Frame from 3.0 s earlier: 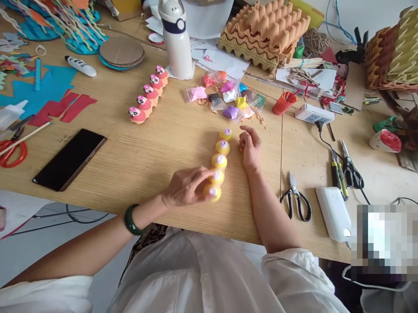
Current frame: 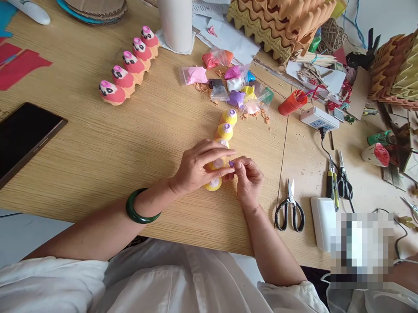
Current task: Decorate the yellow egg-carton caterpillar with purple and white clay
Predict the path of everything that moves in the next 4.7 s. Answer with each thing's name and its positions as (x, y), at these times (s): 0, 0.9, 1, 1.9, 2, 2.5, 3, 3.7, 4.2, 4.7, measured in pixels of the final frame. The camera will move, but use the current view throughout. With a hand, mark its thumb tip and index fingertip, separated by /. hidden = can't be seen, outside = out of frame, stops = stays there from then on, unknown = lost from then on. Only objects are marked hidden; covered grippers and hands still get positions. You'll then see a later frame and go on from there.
small purple clay lump: (232, 163) (233, 163) (231, 163) hidden hidden hidden (250, 155) stops
left hand: (233, 167)/(235, 157) (232, 165)/(233, 161) (233, 168)/(235, 156) (230, 163)/(232, 162) (228, 159)/(231, 158) (221, 146)/(217, 156) (219, 144)/(211, 159) (217, 147)/(213, 165) (218, 146)/(216, 162) (221, 153)/(227, 152)
right hand: (235, 162)/(232, 168) (236, 163)/(230, 167) (234, 163)/(230, 165) (235, 163)/(233, 167) (241, 159)/(239, 164) (252, 152)/(249, 153) (260, 156)/(254, 149) (230, 156)/(228, 167) (241, 154)/(237, 166) (236, 157)/(233, 170)

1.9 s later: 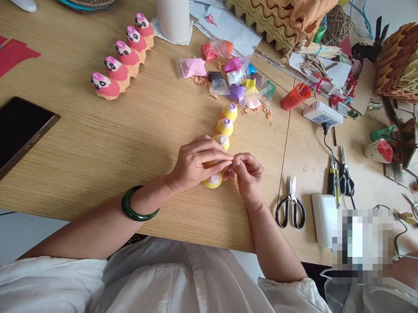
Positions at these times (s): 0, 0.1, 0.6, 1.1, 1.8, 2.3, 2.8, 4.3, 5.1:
left hand: (230, 160)/(233, 159) (228, 156)/(231, 155) (221, 142)/(217, 153) (219, 140)/(210, 156) (217, 143)/(213, 161) (218, 142)/(216, 158) (221, 149)/(227, 149) (232, 162)/(232, 159) (233, 164)/(231, 157)
right hand: (235, 160)/(233, 164) (242, 155)/(239, 161) (253, 148)/(250, 149) (262, 152)/(255, 145) (231, 153)/(228, 164) (242, 151)/(237, 163) (237, 154)/(234, 167) (237, 155)/(231, 171) (239, 154)/(234, 167)

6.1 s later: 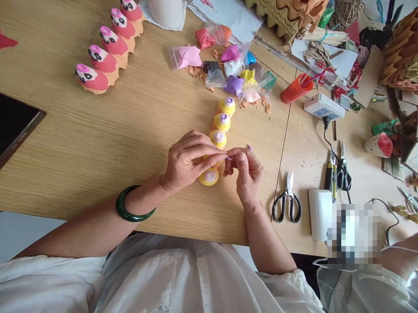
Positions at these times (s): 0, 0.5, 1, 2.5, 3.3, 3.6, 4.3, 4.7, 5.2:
thin purple clay strip: (227, 155) (225, 151) (224, 150) (225, 148) (227, 145) (229, 149) stops
left hand: (225, 155)/(226, 157) (225, 156)/(227, 151) (220, 148)/(226, 150) (219, 146)/(224, 144) (220, 146)/(224, 144) (222, 148)/(226, 147) (224, 152)/(229, 152) stops
right hand: (238, 152)/(226, 157) (229, 154)/(226, 159) (232, 151)/(226, 158) (227, 153)/(227, 152) (237, 148)/(233, 147) (233, 149)/(228, 148) (236, 148)/(227, 150) (232, 151)/(225, 148) (227, 155)/(224, 150)

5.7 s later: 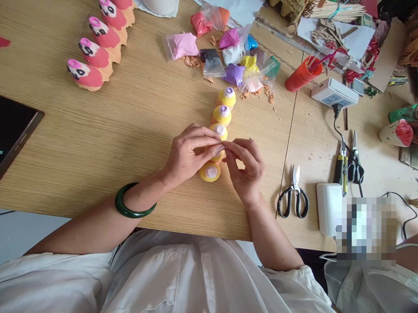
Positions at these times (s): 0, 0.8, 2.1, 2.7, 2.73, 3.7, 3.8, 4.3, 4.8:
left hand: (223, 145)/(226, 147) (220, 138)/(225, 145) (221, 143)/(226, 144) (220, 143)/(221, 146) (219, 142)/(221, 146) (223, 145)/(228, 145) (221, 144)/(227, 145) (221, 141)/(228, 142) (221, 146)/(223, 148)

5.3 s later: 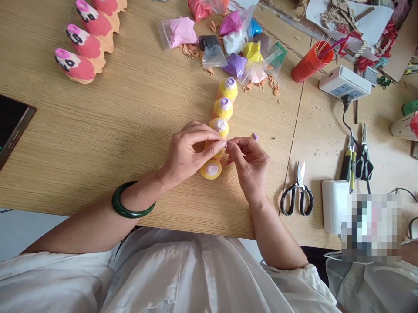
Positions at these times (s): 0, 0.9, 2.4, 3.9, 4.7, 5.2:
left hand: (225, 141)/(223, 146) (223, 141)/(224, 144) (225, 141)/(228, 144) (224, 138)/(229, 140) (226, 140)/(229, 140) (225, 138)/(228, 144)

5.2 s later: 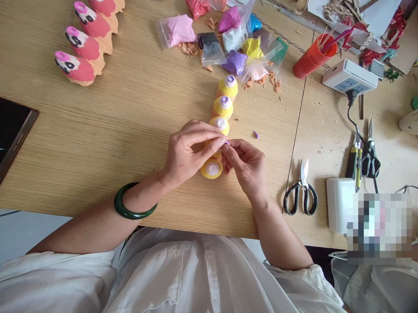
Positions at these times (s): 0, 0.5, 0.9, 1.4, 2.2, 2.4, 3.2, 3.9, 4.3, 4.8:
thin purple clay strip: (226, 144) (225, 144) (224, 143) (225, 144) (224, 144) (226, 143) (224, 142) (225, 140) stops
left hand: (225, 137)/(229, 142) (225, 136)/(226, 143) (224, 136)/(227, 142) (224, 133)/(226, 140) (225, 137)/(226, 142) (229, 143)/(228, 146) (222, 139)/(222, 143) (223, 139)/(223, 142) stops
right hand: (221, 144)/(221, 149) (221, 144)/(221, 148) (222, 143)/(221, 150) (222, 143)/(223, 150) (222, 144)/(224, 152) (220, 142)/(224, 151) (222, 143)/(220, 148) (231, 141)/(228, 143) (231, 144)/(223, 140) (226, 142)/(225, 139)

